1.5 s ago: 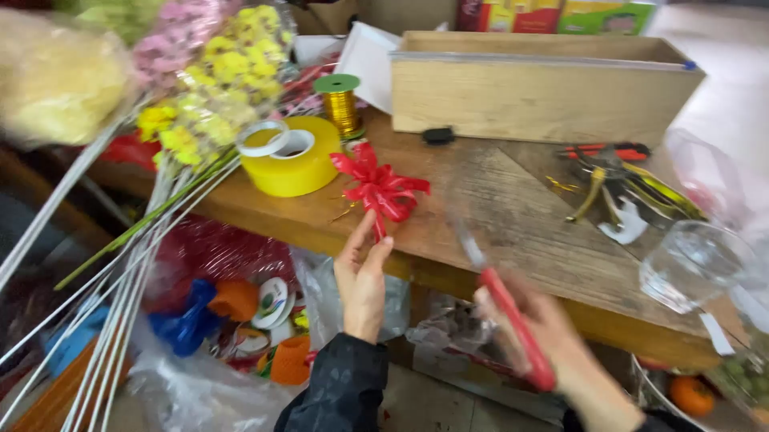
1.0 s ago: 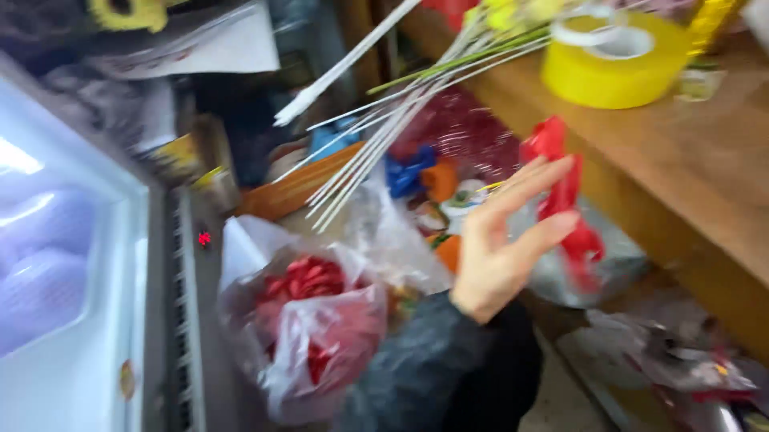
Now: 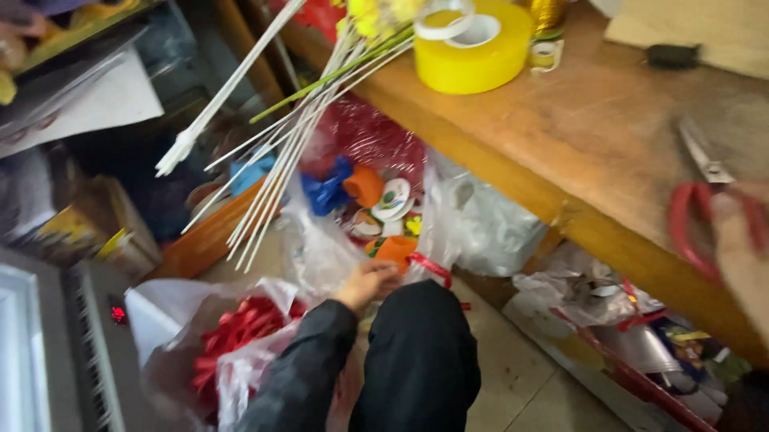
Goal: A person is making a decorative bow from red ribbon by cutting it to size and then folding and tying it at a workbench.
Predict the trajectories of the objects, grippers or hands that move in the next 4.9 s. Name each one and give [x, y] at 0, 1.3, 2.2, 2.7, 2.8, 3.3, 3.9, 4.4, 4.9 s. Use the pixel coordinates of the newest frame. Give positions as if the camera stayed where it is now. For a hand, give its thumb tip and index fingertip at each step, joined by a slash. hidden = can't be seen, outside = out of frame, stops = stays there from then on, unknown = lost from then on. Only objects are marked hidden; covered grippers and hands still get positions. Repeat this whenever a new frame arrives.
long red printed ribbon: [427, 265] [700, 232] [690, 270] [727, 274] [728, 281] [724, 255] [644, 225] [609, 201] [603, 195]
left hand: [396, 270]/[398, 266] [625, 181]/[637, 175] [677, 241]/[707, 200] [702, 253]/[718, 208] [704, 253]/[722, 220] [700, 246]/[711, 243] [653, 230]/[654, 218] [622, 199]/[624, 186] [616, 195]/[616, 181]
right hand: [726, 200]/[723, 194] [732, 264]/[720, 274] [721, 268]/[704, 277] outside/[759, 234] outside/[762, 245] outside outside outside outside

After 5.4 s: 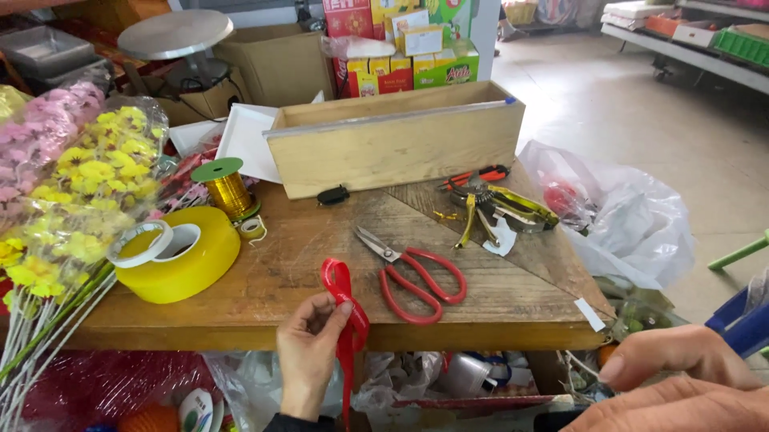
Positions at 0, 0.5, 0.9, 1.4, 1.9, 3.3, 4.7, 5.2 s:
long red printed ribbon: [345, 308] [344, 308] [344, 305] [344, 305] [349, 306] [403, 315] [406, 308] [410, 313]
clear drinking glass: [603, 391] [620, 393] [631, 393] [571, 243] [559, 249] stops
left hand: [347, 305]/[342, 297] [346, 305]/[341, 296] [344, 304]/[339, 296] [345, 304]/[339, 294] [350, 305]/[344, 296] [404, 311]/[396, 292] [408, 313]/[405, 300] [408, 314]/[405, 303]
right hand: [662, 401]/[614, 363] [694, 386]/[660, 352] [567, 366]/[558, 389] [554, 271]/[584, 212] [551, 268]/[607, 209] [408, 308]/[402, 307] [414, 310]/[407, 310] [410, 322]/[412, 321]

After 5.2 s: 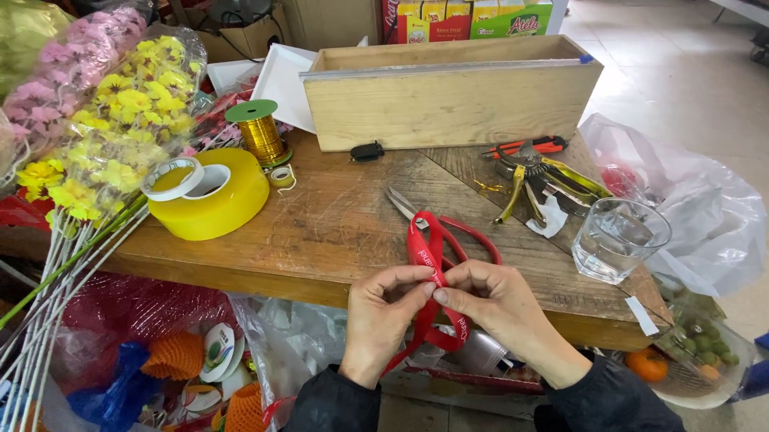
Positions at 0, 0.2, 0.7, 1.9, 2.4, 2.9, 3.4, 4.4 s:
long red printed ribbon: [435, 286] [436, 286] [438, 283] [448, 285] [563, 219] [444, 333] [474, 383] [459, 299]
left hand: [433, 286]/[431, 274] [434, 289]/[433, 277] [436, 287]/[435, 275] [444, 301]/[449, 273] [390, 331]/[386, 268] [389, 232]/[385, 181] [427, 333]/[456, 348] [427, 296]/[425, 287]
right hand: [435, 295]/[436, 294] [436, 292]/[437, 294] [442, 285]/[440, 290] [446, 293]/[438, 288] [569, 207]/[567, 210] [435, 414]/[434, 410] outside/[404, 430] [458, 299]/[447, 284]

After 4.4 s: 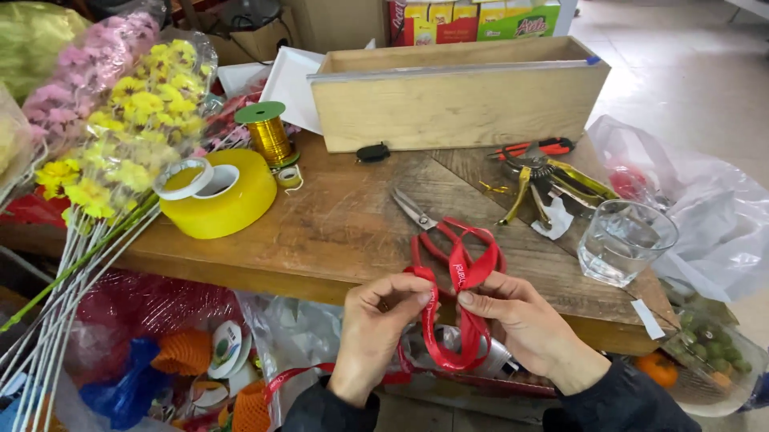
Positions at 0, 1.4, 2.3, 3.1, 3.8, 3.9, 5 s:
long red printed ribbon: [463, 298] [461, 303] [482, 323] [500, 306] [465, 310] [466, 311] [490, 321]
left hand: [430, 294]/[429, 285] [451, 318]/[452, 275] [433, 312]/[426, 259] [435, 314]/[435, 294] [450, 321]/[456, 282] [450, 321]/[456, 281] [346, 313]/[359, 315]
right hand: [462, 297]/[451, 283] [462, 302]/[450, 294] [467, 323]/[479, 330] [492, 313]/[486, 310] [457, 312]/[439, 306] [456, 312]/[440, 306] [496, 333]/[492, 336]

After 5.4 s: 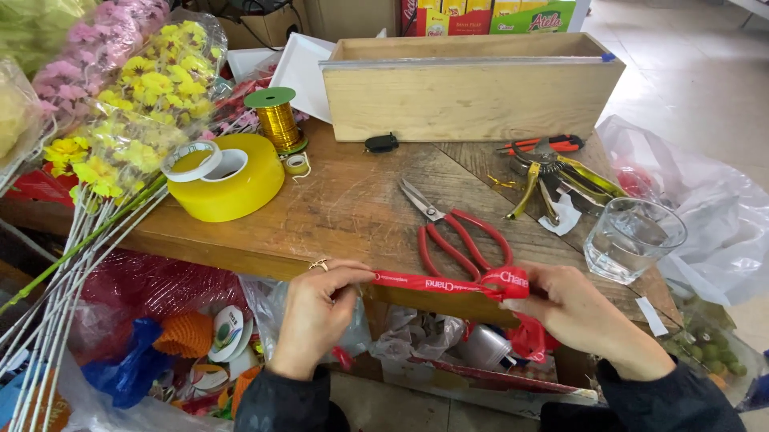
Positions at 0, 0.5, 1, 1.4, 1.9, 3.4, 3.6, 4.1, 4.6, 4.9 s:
long red printed ribbon: [499, 288] [513, 303] [478, 299] [471, 297] [483, 295] [587, 283] [523, 276] [474, 293] [464, 303] [461, 305]
left hand: [354, 289]/[376, 281] [441, 319]/[446, 300] [456, 313]/[457, 281] [457, 313]/[460, 281] [457, 310]/[459, 259] [375, 220]/[389, 220] [392, 251]/[396, 244] [405, 282]/[405, 265] [435, 309]/[436, 268] [439, 313]/[442, 265]
right hand: [504, 300]/[485, 286] [503, 311]/[500, 309] [471, 303]/[465, 304] [466, 302]/[462, 291] [469, 293]/[471, 280] [558, 285]/[554, 266] [509, 276]/[502, 271] [467, 293]/[462, 291] [458, 306]/[450, 303] [454, 308]/[440, 302]

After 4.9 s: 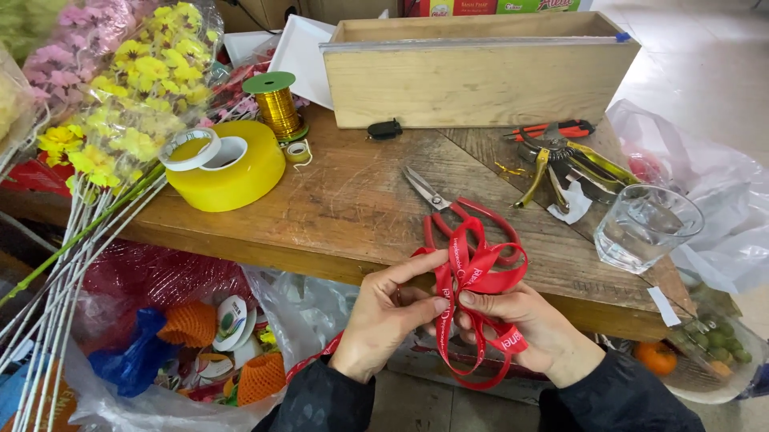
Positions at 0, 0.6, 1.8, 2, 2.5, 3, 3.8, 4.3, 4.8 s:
long red printed ribbon: [469, 295] [472, 294] [553, 286] [514, 287] [642, 139] [517, 262] [489, 289] [490, 291] [486, 309]
left hand: [447, 303]/[449, 254] [451, 308]/[457, 257] [427, 290]/[431, 283] [442, 296]/[452, 275] [500, 74]/[504, 12] [471, 278]/[473, 239] [468, 301]/[467, 254] [470, 303]/[473, 257] [446, 288]/[441, 238]
right hand: [461, 298]/[446, 292] [462, 296]/[461, 272] [538, 295]/[539, 278] [503, 294]/[499, 281] [589, 161]/[588, 137] [509, 266]/[498, 261] [483, 289]/[470, 275] [477, 290]/[467, 275] [471, 315]/[463, 281]

